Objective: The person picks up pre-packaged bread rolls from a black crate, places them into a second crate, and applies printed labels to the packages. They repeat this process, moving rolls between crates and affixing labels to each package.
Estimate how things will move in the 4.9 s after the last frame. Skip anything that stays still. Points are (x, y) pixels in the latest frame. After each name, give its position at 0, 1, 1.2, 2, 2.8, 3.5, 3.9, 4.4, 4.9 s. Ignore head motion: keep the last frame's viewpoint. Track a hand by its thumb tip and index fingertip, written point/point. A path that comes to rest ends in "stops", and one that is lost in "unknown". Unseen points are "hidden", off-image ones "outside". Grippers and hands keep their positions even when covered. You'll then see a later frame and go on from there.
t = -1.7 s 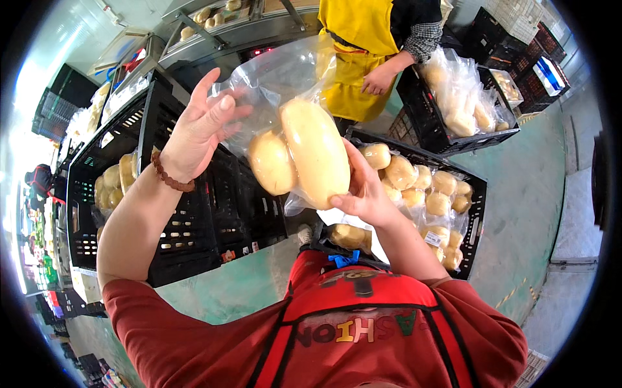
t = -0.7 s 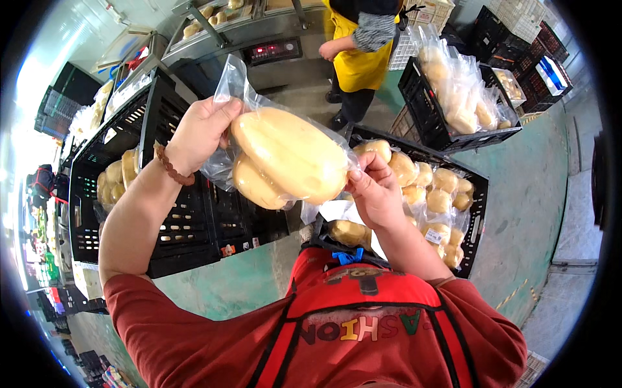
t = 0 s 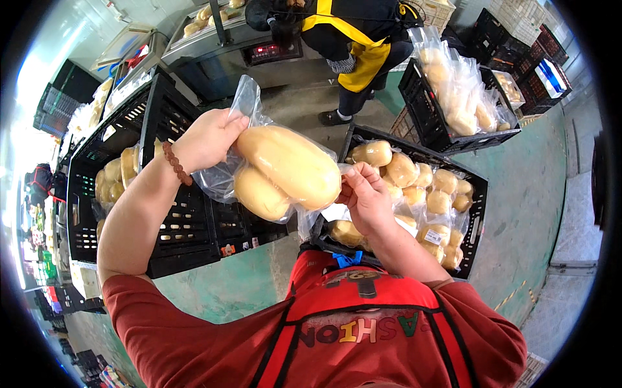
clear sealed bag of two pale yellow rolls: (278, 167) (278, 163) (284, 163) (287, 145) (294, 140) (297, 145) (300, 150) (301, 152) (292, 166)
left hand: (247, 120)/(243, 138) (250, 121)/(248, 131) (248, 111)/(252, 130) (246, 109)/(248, 122) (247, 108)/(258, 106) (250, 113)/(260, 109) (256, 116)/(267, 113) (256, 117)/(271, 110) (261, 130)/(267, 128)
right hand: (349, 169)/(348, 177) (345, 168)/(344, 176) (362, 156)/(357, 163) (324, 186)/(349, 139) (329, 189)/(358, 141) (332, 189)/(357, 147) (325, 197)/(352, 147) (323, 201)/(351, 150) (351, 179)/(343, 158)

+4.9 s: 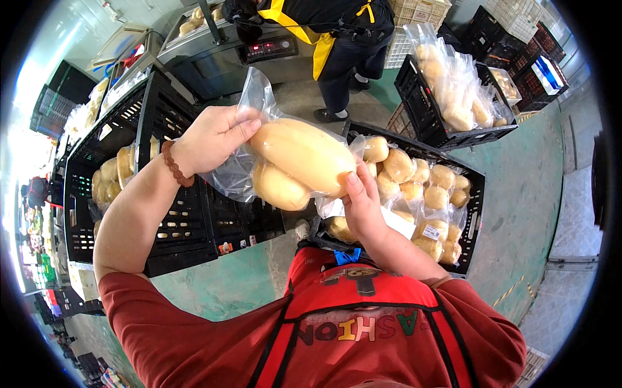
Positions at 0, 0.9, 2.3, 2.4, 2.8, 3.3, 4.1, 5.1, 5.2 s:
left hand: (257, 126)/(263, 123) (262, 142)/(260, 136) (242, 136)/(251, 134) (241, 135)/(251, 134) (246, 138)/(256, 133) (246, 140)/(253, 132) (256, 136)/(261, 129) stops
right hand: (349, 173)/(340, 153) (357, 161)/(332, 161) (337, 175)/(321, 156) (336, 175)/(321, 157) (333, 172)/(323, 160) (337, 171)/(317, 164) (345, 172)/(320, 167) stops

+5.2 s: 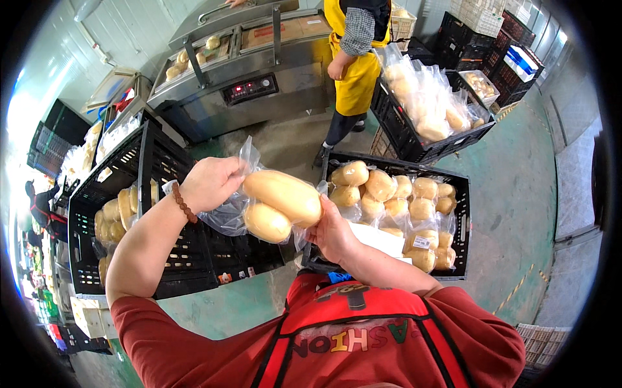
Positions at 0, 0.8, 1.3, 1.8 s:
clear sealed bag of two pale yellow rolls: (272, 202) (212, 156) (123, 235) (130, 225)
left hand: (239, 178)/(243, 172) (143, 274)/(130, 259) (159, 270)/(156, 275) (147, 277)/(151, 273)
right hand: (324, 196)/(299, 200) (291, 162)/(254, 162) (121, 239)/(131, 207) (189, 237)/(184, 230)

